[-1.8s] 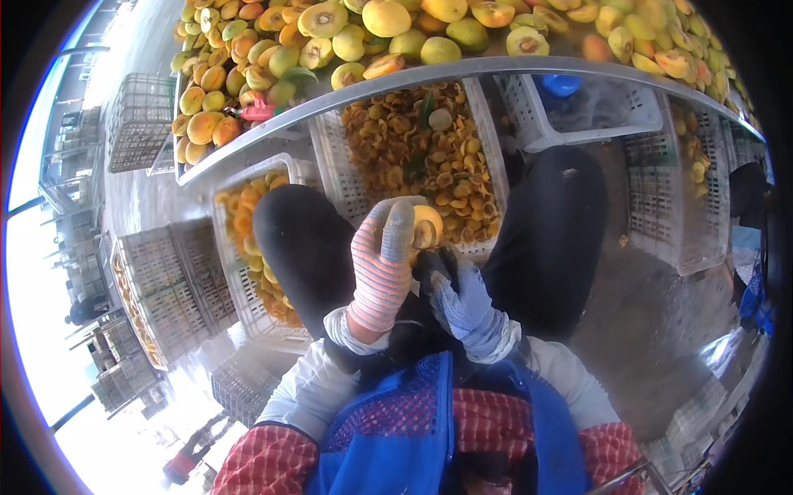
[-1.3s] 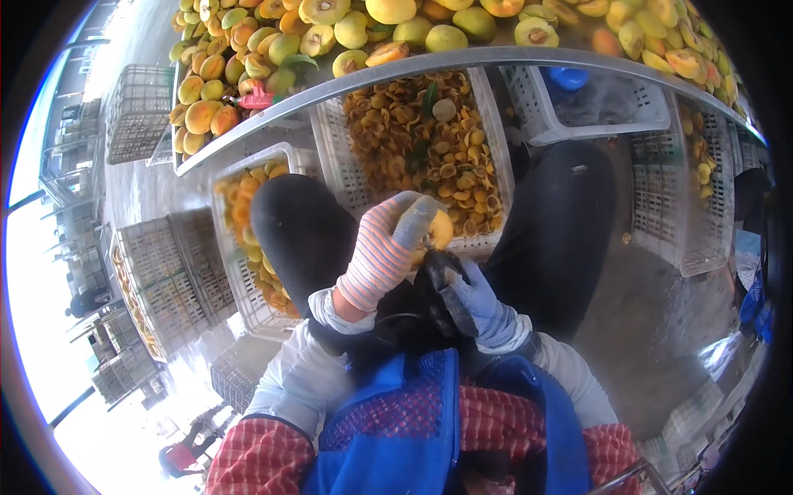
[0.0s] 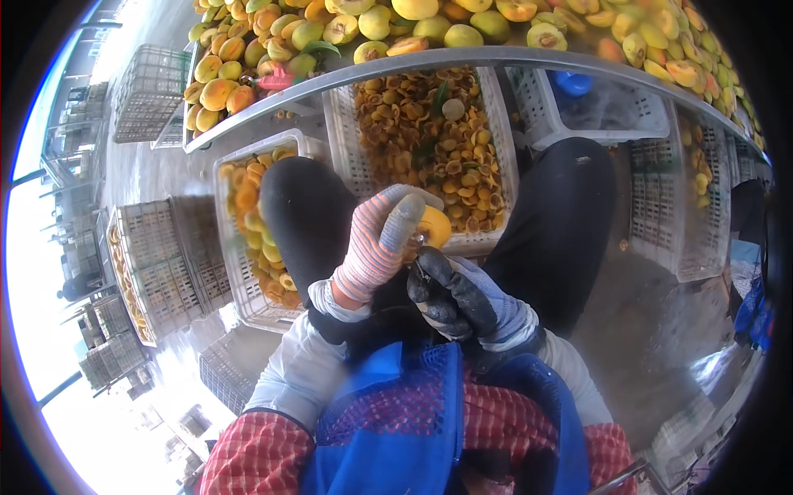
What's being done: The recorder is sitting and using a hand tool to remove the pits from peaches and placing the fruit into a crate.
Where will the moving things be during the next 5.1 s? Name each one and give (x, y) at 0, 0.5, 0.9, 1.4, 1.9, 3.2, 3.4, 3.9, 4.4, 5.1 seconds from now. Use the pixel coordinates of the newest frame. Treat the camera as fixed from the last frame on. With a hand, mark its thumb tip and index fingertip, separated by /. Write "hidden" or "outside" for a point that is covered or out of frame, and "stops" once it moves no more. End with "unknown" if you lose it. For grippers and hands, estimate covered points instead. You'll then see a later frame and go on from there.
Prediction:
metal pitting tool: (421, 244) (434, 253) (452, 216) (433, 212) (442, 192) (440, 198) (446, 207) (444, 212) (449, 232) (481, 227)
yellow-orange peach half: (430, 229) (444, 227) (378, 216) hidden hidden hidden hidden hidden hidden hidden
yellow peach half: (342, 28) (342, 28) (342, 28) (342, 28) outside (444, 168) (458, 169) (453, 181) (451, 200) (431, 206)
left hand: (418, 200)/(433, 207) (429, 197)/(452, 213) (339, 189)/(376, 196) (258, 174)/(251, 170) (388, 48)/(343, 2) (422, 153)/(433, 147) (439, 152)/(449, 148) (462, 156)/(470, 170) (452, 169)/(475, 192) (410, 165)/(441, 184)
right hand: (436, 249)/(424, 287) (451, 242)/(439, 284) (465, 216)/(452, 252) (449, 217)/(425, 248) (444, 199)/(428, 225) (435, 232)/(440, 203) (442, 234)/(449, 198) (447, 240)/(434, 216) (466, 223)/(446, 263) (497, 211)/(479, 252)

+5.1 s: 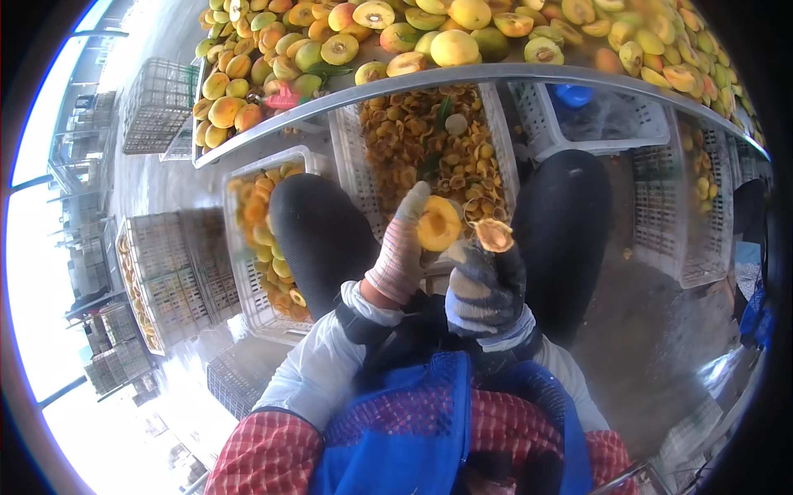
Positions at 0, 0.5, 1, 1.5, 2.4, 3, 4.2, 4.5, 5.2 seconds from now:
metal pitting tool: (483, 245) (457, 225) (461, 207) (438, 187) (445, 229) (453, 237) (451, 185) (440, 207) (455, 234)
yellow-green peach half: (339, 49) (339, 49) (350, 49) (437, 166) (453, 207) (434, 219) hidden hidden hidden
yellow-green peach half: (372, 74) (372, 74) (372, 74) (372, 74) (372, 74) (372, 74) (426, 145) (441, 187) (455, 214)
left hand: (416, 185)/(446, 203) (248, 216)/(236, 217) (363, 58)/(339, 40) (433, 151)/(441, 150) (448, 181)/(460, 195) (406, 188)/(439, 203) (413, 133)/(428, 121) (428, 163)/(444, 167) (462, 190)/(469, 215)
right hand: (499, 230)/(481, 269) (469, 226)/(448, 249) (463, 213)/(443, 238) (446, 219)/(439, 201) (458, 249)/(436, 251) (472, 229)/(456, 270) (463, 214)/(444, 206) (442, 238)/(433, 226) (462, 250)/(439, 276)

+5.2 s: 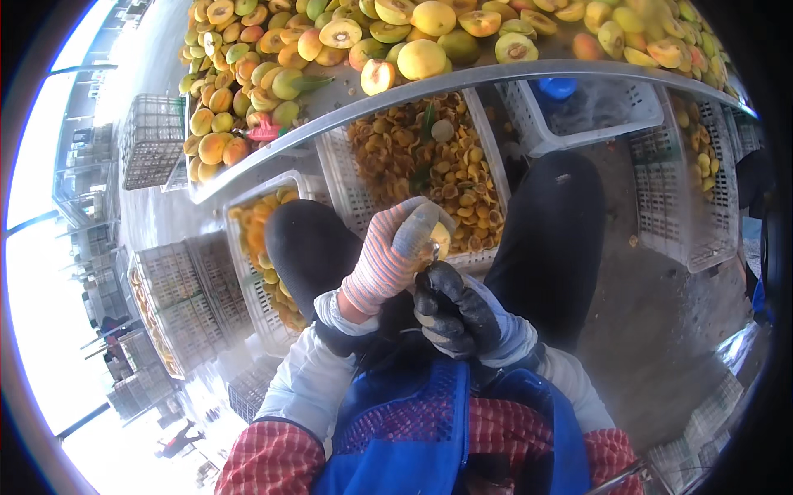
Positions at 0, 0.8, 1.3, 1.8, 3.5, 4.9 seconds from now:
metal pitting tool: (435, 254) (461, 245) (439, 235) (446, 209) (432, 233) (435, 238)
yellow-green peach half: (432, 235) (413, 242) hidden hidden hidden hidden
orange peach half: (378, 77) (378, 77) (378, 77) (386, 71) (256, 233) hidden
large yellow peach half: (421, 59) (421, 59) (421, 59) (421, 59) (421, 59) (435, 217)
left hand: (436, 211)/(449, 232) (396, 210)/(425, 221) (251, 222)/(247, 222) (392, 86)/(369, 73) (261, 225)/(268, 224) (412, 195)/(433, 195)
right hand: (444, 269)/(423, 296) (473, 246)/(460, 284) (449, 237)/(428, 265) (453, 222)/(435, 249) (446, 236)/(429, 268) (431, 269)/(431, 248)

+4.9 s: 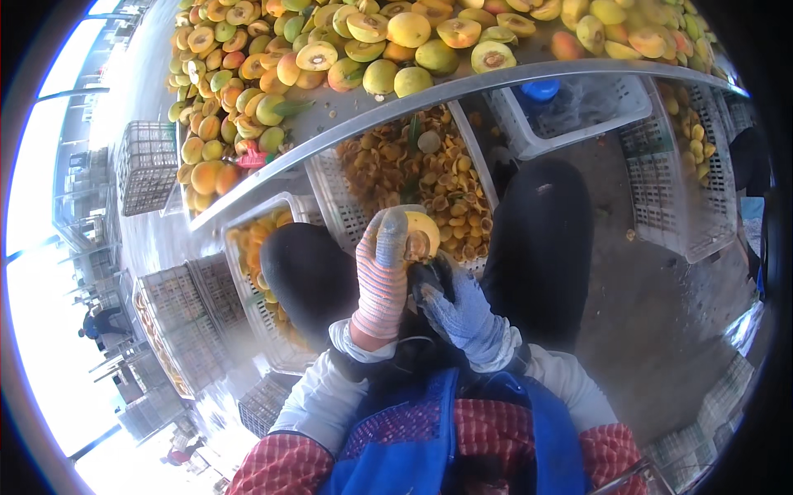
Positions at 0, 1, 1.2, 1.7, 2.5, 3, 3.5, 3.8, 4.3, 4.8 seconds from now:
metal pitting tool: (420, 256) (413, 278) (415, 277) (446, 264) (415, 243) (433, 228) (466, 199) (430, 224) (415, 272) (424, 282)
large yellow peach half: (418, 236) (407, 263) (408, 260) (401, 264) hidden hidden hidden hidden hidden hidden
orange peach half: (460, 32) (460, 32) (460, 32) (460, 32) (460, 32) (414, 78) (429, 234) (400, 247) (407, 265) (421, 270)
pale yellow peach half with pit: (317, 56) (317, 56) (317, 56) (317, 56) (317, 56) (289, 73) (277, 85) stops
left hand: (392, 218)/(415, 214) (402, 243)/(420, 246) (406, 243)/(421, 243) (373, 236)/(410, 243) (425, 68)/(409, 38) (400, 93)/(409, 62) (423, 258)/(455, 209) (377, 226)/(400, 218) (389, 243)/(410, 245) (417, 246)/(428, 246)
right hand: (418, 287)/(417, 266) (427, 290)/(411, 318) (426, 283)/(415, 319) (459, 262)/(446, 311) (423, 250)/(416, 286) (438, 236)/(420, 270) (447, 236)/(435, 226) (421, 268)/(424, 254) (412, 309)/(416, 282) (431, 308)/(416, 299)

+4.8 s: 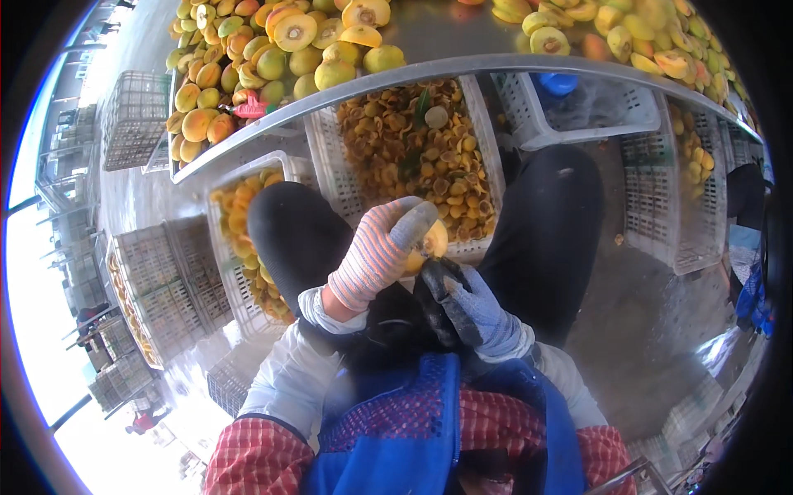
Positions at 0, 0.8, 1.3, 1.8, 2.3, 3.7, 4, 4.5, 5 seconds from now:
metal pitting tool: (429, 254) (426, 254) (435, 263) (436, 240) (422, 224) (415, 225) (419, 234) (424, 236) (428, 243)
orange peach half: (428, 240) (424, 236) (434, 234) (280, 240) hidden hidden hidden hidden hidden
yellow-green peach half: (384, 59) (384, 59) (384, 59) (384, 59) (384, 59) (413, 202) (421, 213) (421, 214) (430, 222)
left hand: (429, 213)/(437, 217) (416, 217)/(427, 217) (411, 203)/(442, 216) (248, 229)/(265, 214) (374, 65)/(346, 67) (384, 181)/(410, 176) (401, 188)/(422, 188) (401, 195)/(420, 190) (428, 192)/(445, 203)
right hand: (436, 282)/(417, 272) (440, 265)/(418, 301) (454, 252)/(446, 296) (451, 242)/(441, 283) (429, 232)/(414, 270) (411, 254)/(416, 218) (420, 263)/(415, 245) (419, 265)/(421, 234) (435, 270)/(420, 250)

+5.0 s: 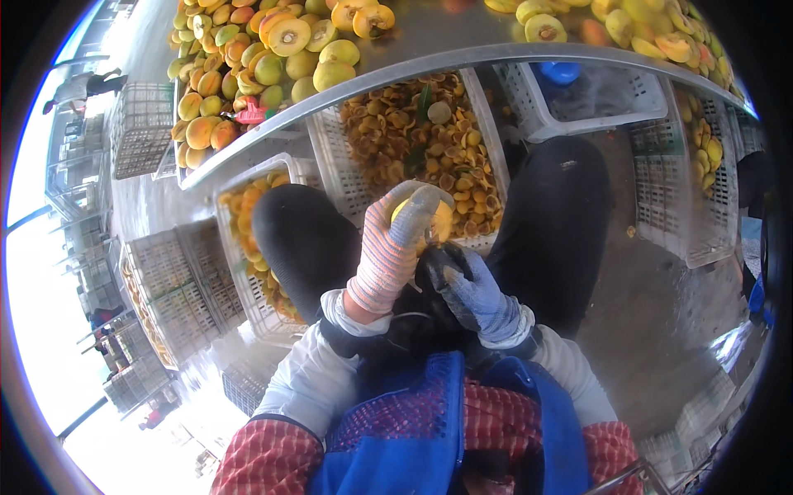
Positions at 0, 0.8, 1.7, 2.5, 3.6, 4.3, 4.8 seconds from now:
metal pitting tool: (430, 241) (432, 261) (438, 261) (428, 234) (410, 214) (429, 230) (419, 250)
yellow peach half: (333, 77) (333, 77) (333, 77) (333, 77) (399, 197) (414, 228) (406, 238)
left hand: (425, 191)/(445, 201) (435, 215)/(457, 223) (410, 192)/(453, 222) (243, 197)/(235, 192) (380, 176)/(399, 165) (397, 214)/(419, 205) (380, 219)/(407, 205)
right hand: (437, 268)/(423, 249) (448, 260)/(432, 301) (456, 254)/(452, 293) (438, 240)/(425, 273) (417, 250)/(410, 227) (416, 261)/(433, 242) (416, 282)/(424, 250)

